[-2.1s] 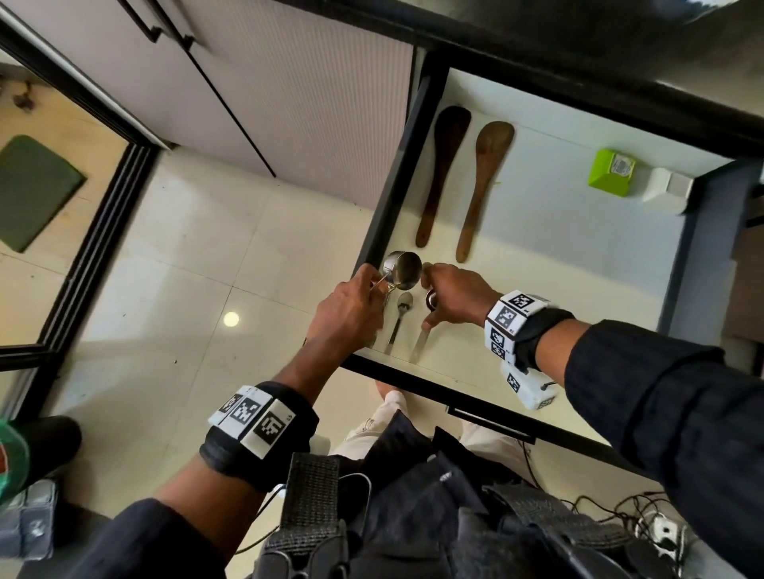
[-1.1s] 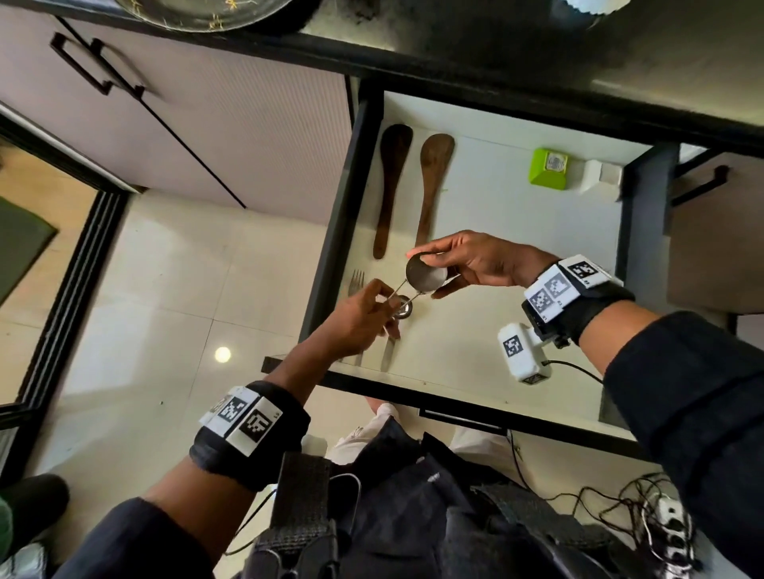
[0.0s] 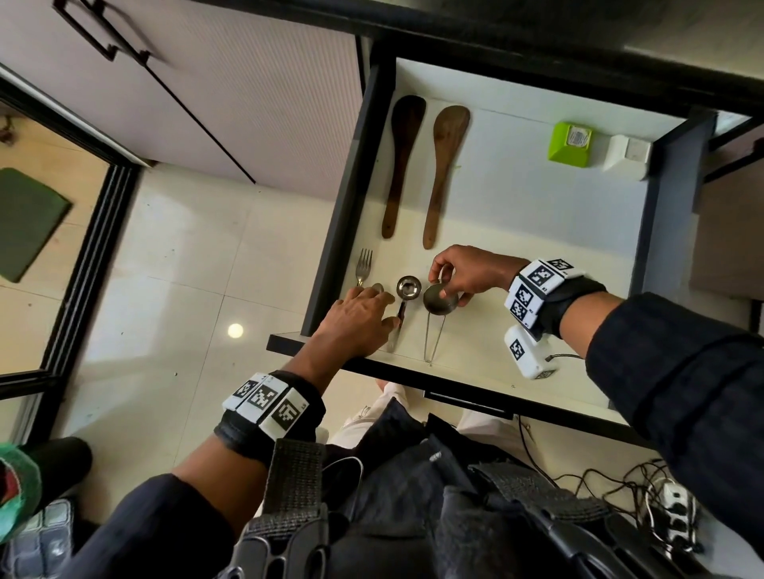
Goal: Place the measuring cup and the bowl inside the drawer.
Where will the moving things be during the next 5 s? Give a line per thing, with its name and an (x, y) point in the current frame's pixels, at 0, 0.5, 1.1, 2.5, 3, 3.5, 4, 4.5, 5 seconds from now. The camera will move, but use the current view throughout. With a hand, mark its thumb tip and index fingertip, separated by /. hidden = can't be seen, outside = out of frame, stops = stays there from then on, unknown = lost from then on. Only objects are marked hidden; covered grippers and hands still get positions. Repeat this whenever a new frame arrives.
plain white bowl: outside outside outside outside outside outside (578, 161) (516, 132) (521, 133)
left hand: (397, 322)/(393, 296) (399, 326)/(394, 299) (400, 318)/(395, 289) (552, 32)/outside (550, 66)/outside (570, 75)/outside (549, 105)/(549, 3) (506, 107)/(548, 4) (526, 95)/outside
right hand: (445, 296)/(436, 284) (452, 289)/(445, 279) (450, 283)/(454, 273) outside outside (644, 13)/outside (549, 192)/(597, 136) (499, 160)/(531, 104) (524, 107)/(530, 98)

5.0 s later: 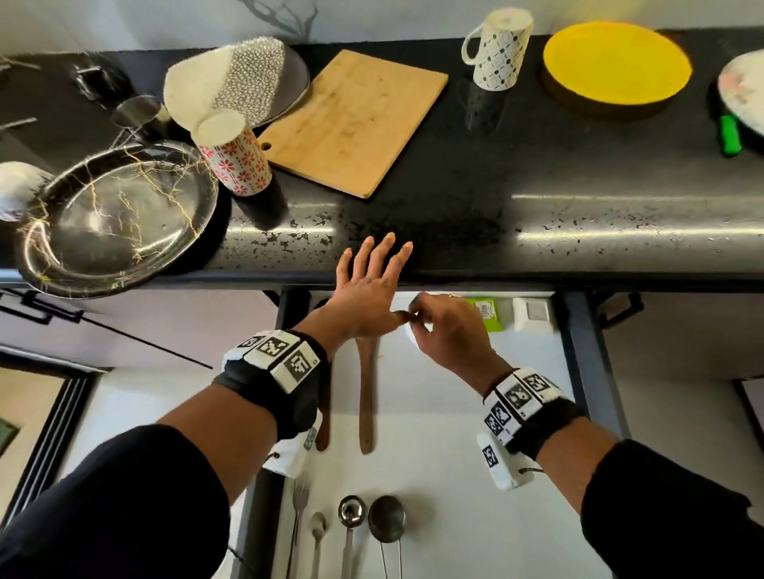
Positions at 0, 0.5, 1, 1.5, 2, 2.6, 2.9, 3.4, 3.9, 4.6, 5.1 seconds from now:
red floral mug: (233, 153) (231, 139) (259, 105) (347, 116) (351, 118) (351, 117) (351, 116) (436, 177) (477, 354) (505, 360) (502, 367)
white mug with black lattice pattern: (501, 49) (501, 49) (501, 49) (501, 49) (501, 49) (490, 82) (464, 72) (535, 194) (569, 368) (554, 357) (550, 356)
left hand: (410, 311)/(405, 242) (253, 151)/(197, 111) (285, 138)/(231, 73) (365, 121)/(325, 65) (367, 127)/(333, 67) (366, 128)/(334, 66) (365, 129)/(333, 67) (463, 201)/(414, 122) (499, 391)/(479, 315) (511, 391)/(502, 330) (500, 401)/(501, 338)
right hand: (413, 319)/(416, 311) (354, 186)/(354, 188) (403, 174)/(403, 168) (476, 139)/(479, 115) (480, 100)/(503, 18) (475, 73)/(502, 37) (453, 103)/(465, 47) (492, 191)/(571, 134) (536, 372)/(597, 340) (530, 362)/(578, 339) (524, 365)/(573, 343)

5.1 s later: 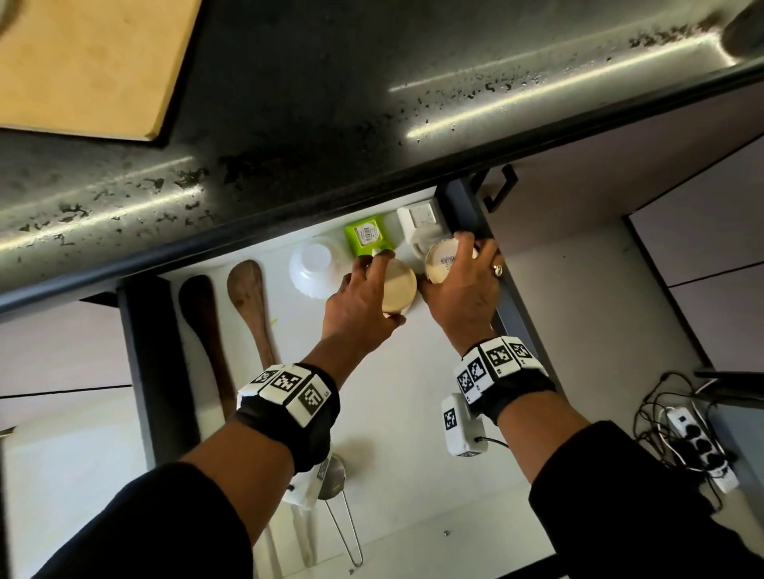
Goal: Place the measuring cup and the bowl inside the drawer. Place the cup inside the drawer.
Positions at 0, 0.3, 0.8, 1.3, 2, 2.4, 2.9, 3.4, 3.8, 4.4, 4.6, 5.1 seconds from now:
red floral mug: (398, 288) (383, 292) stops
red floral mug: hidden hidden outside outside outside outside outside outside outside outside outside (199, 467)
small white floral bowl: hidden hidden outside outside outside outside outside outside outside outside outside (323, 503)
left hand: (402, 324)/(386, 258) (383, 337)/(362, 256) outside outside outside outside outside outside outside outside outside (172, 570)/(183, 426)
right hand: (419, 277)/(459, 239) (417, 265)/(469, 233) outside outside outside outside outside outside outside outside outside (254, 565)/(309, 471)

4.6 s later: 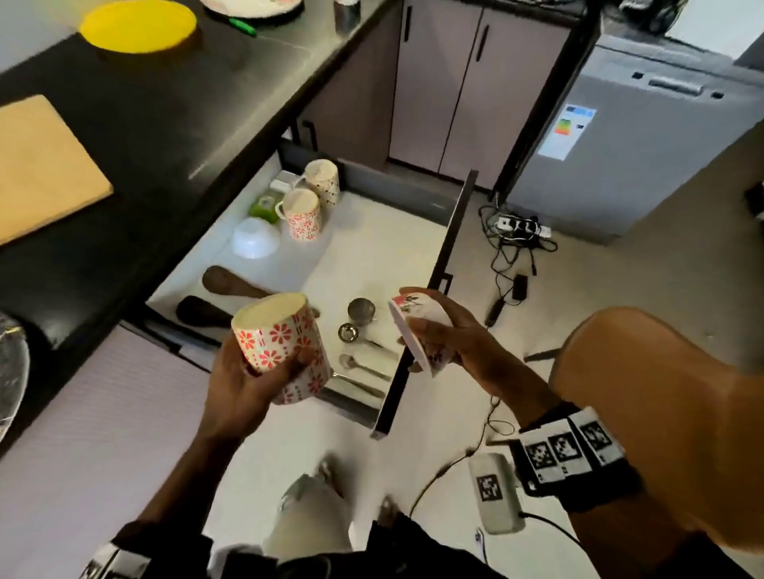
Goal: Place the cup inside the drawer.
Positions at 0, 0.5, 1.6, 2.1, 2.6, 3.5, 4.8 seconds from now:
red floral mug: (282, 346) (293, 276) (286, 248) (294, 242) (295, 243) (296, 240) hidden
small white floral bowl: (421, 332) (357, 241) (357, 218) (360, 219) (353, 223) (354, 205) hidden
left hand: (301, 364)/(284, 319) (322, 278)/(269, 263) (310, 230)/(273, 247) (322, 221)/(268, 234) (316, 231)/(270, 235) (317, 232)/(275, 238) outside
right hand: (408, 322)/(401, 294) (349, 246)/(338, 222) (379, 218)/(339, 208) (383, 219)/(344, 204) (379, 227)/(340, 206) (372, 211)/(347, 185) outside

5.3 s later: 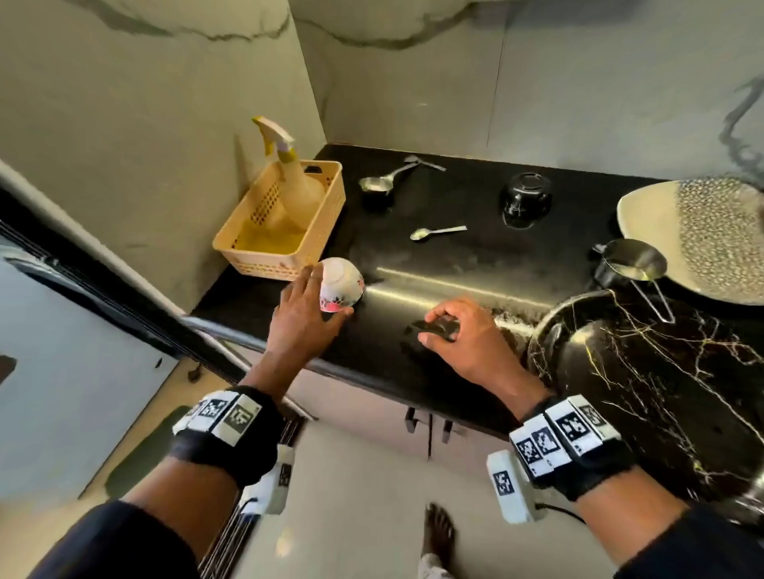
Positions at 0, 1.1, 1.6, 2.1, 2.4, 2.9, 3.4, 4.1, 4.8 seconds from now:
small white floral bowl: (339, 284) (436, 243) (438, 241) (475, 268) (561, 451) hidden hidden outside outside
small black bowl: (528, 193) (521, 192) (502, 193) (596, 320) (684, 548) outside hidden outside outside
left hand: (349, 313)/(318, 270) (445, 291)/(433, 245) (445, 289)/(427, 244) (483, 301)/(474, 257) (532, 451)/(545, 380) outside outside outside outside
right hand: (422, 339)/(428, 326) (502, 198)/(529, 162) (490, 202)/(507, 165) (565, 341)/(610, 266) (629, 551)/(730, 494) unknown

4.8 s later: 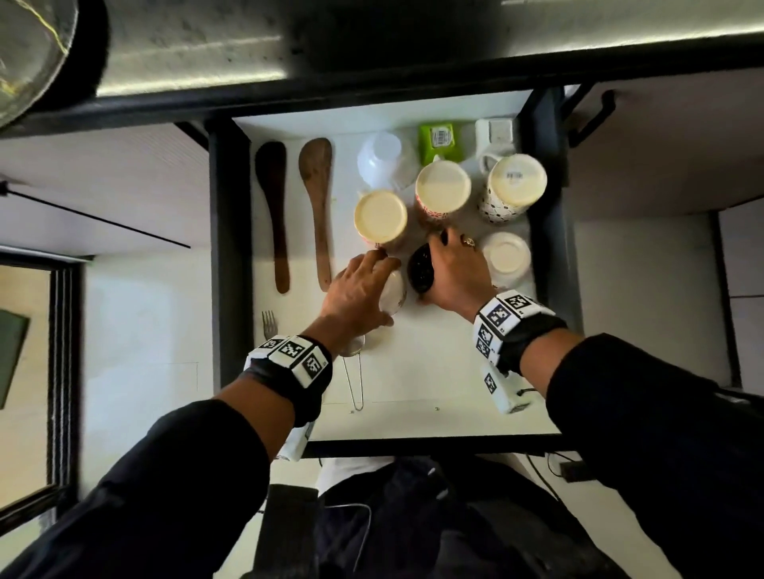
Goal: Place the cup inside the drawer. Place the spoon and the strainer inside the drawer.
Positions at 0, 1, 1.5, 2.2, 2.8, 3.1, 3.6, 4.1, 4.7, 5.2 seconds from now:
small white floral bowl: (390, 291) (394, 281) (391, 281) (258, 331) hidden hidden hidden hidden hidden hidden
left hand: (390, 328)/(392, 265) (384, 323)/(391, 263) (400, 308)/(395, 255) (42, 215)/(50, 230) outside outside outside outside outside outside
right hand: (422, 304)/(435, 248) (428, 311)/(435, 249) (422, 297)/(438, 232) (139, 221)/(146, 197) outside outside outside outside outside outside

